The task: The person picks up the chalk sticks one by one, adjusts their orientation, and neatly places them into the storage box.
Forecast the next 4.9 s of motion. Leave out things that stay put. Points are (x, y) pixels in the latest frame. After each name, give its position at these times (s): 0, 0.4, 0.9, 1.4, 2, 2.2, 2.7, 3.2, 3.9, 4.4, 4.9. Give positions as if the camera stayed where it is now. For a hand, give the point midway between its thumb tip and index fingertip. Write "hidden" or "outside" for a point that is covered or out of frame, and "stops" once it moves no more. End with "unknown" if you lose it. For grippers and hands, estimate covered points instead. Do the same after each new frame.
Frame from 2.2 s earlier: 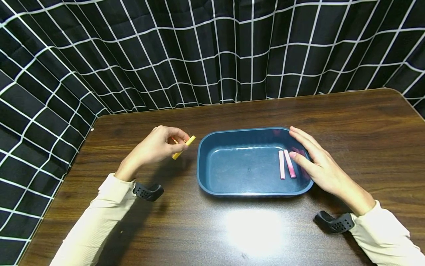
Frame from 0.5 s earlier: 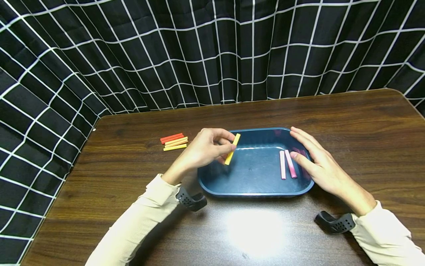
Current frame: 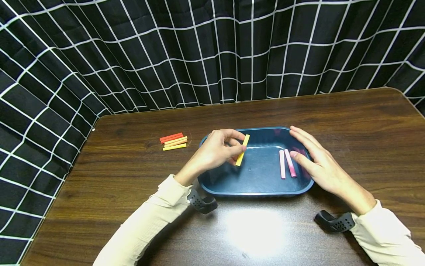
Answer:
yellow chalk stick: (242, 150) (253, 150) (260, 151) (267, 152) (268, 155) (267, 157) (268, 161) (279, 167) stops
left hand: (252, 144) (261, 144) (268, 144) (273, 144) (275, 147) (275, 149) (275, 152) (275, 153) (271, 150) (257, 146) (241, 143)

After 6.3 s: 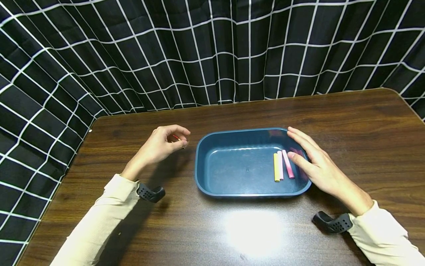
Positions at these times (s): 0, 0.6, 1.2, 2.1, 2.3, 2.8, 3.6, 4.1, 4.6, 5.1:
yellow chalk stick: (172, 148) (172, 148) (173, 149) (175, 153) (176, 151) (179, 148) (190, 142) (204, 146) (218, 148) (235, 150)
left hand: (199, 139) (192, 142) (190, 145) (192, 149) (192, 148) (195, 143) (204, 136) (218, 140) (231, 143) (245, 143)

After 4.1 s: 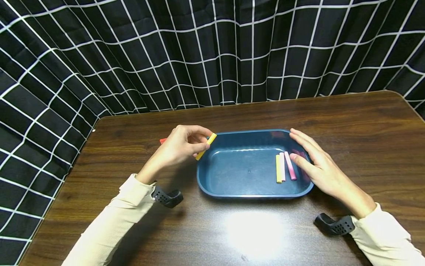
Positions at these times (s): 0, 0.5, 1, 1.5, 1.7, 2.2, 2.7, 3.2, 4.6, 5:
yellow chalk stick: (207, 147) (221, 149) (237, 151) (247, 154) (250, 154) (257, 157) (262, 159) (264, 164) (273, 170) (273, 170)
left hand: (220, 141) (233, 144) (248, 144) (257, 147) (259, 147) (264, 149) (270, 151) (272, 155) (275, 159) (273, 156)

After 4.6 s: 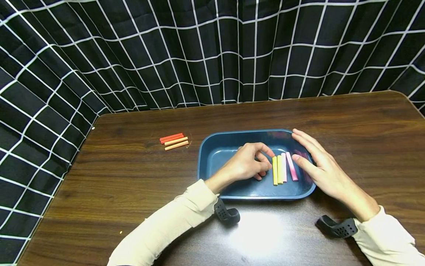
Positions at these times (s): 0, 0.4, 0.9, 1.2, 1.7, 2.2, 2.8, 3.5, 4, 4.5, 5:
light orange chalk stick: (177, 146) (177, 146) (177, 146) (177, 146) (177, 146) (177, 146) (177, 146) (178, 145) (178, 150) (182, 146) (186, 141)
left hand: (276, 160) (274, 156) (259, 144) (244, 138) (221, 131) (208, 133) (198, 139) (194, 144) (194, 147) (197, 143) (201, 138)

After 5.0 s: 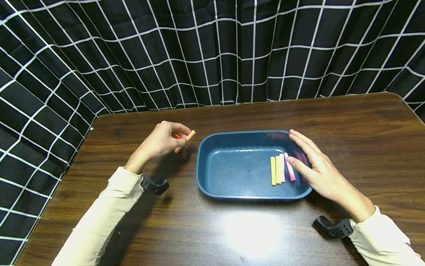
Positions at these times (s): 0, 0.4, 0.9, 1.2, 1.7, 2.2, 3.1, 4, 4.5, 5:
light orange chalk stick: (185, 141) (193, 140) (204, 144) (212, 146) (227, 152) (241, 155) (261, 161) (261, 168) (264, 171) (264, 171)
left hand: (200, 138) (207, 136) (217, 139) (225, 140) (238, 145) (250, 148) (268, 153) (267, 160) (269, 161) (265, 157)

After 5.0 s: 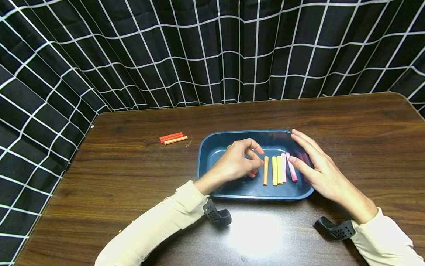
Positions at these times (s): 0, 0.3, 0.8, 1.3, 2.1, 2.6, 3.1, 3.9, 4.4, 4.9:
left hand: (267, 157) (261, 150) (251, 146) (234, 139) (214, 134) (202, 132) (196, 136) (193, 142) (193, 145) (196, 142)

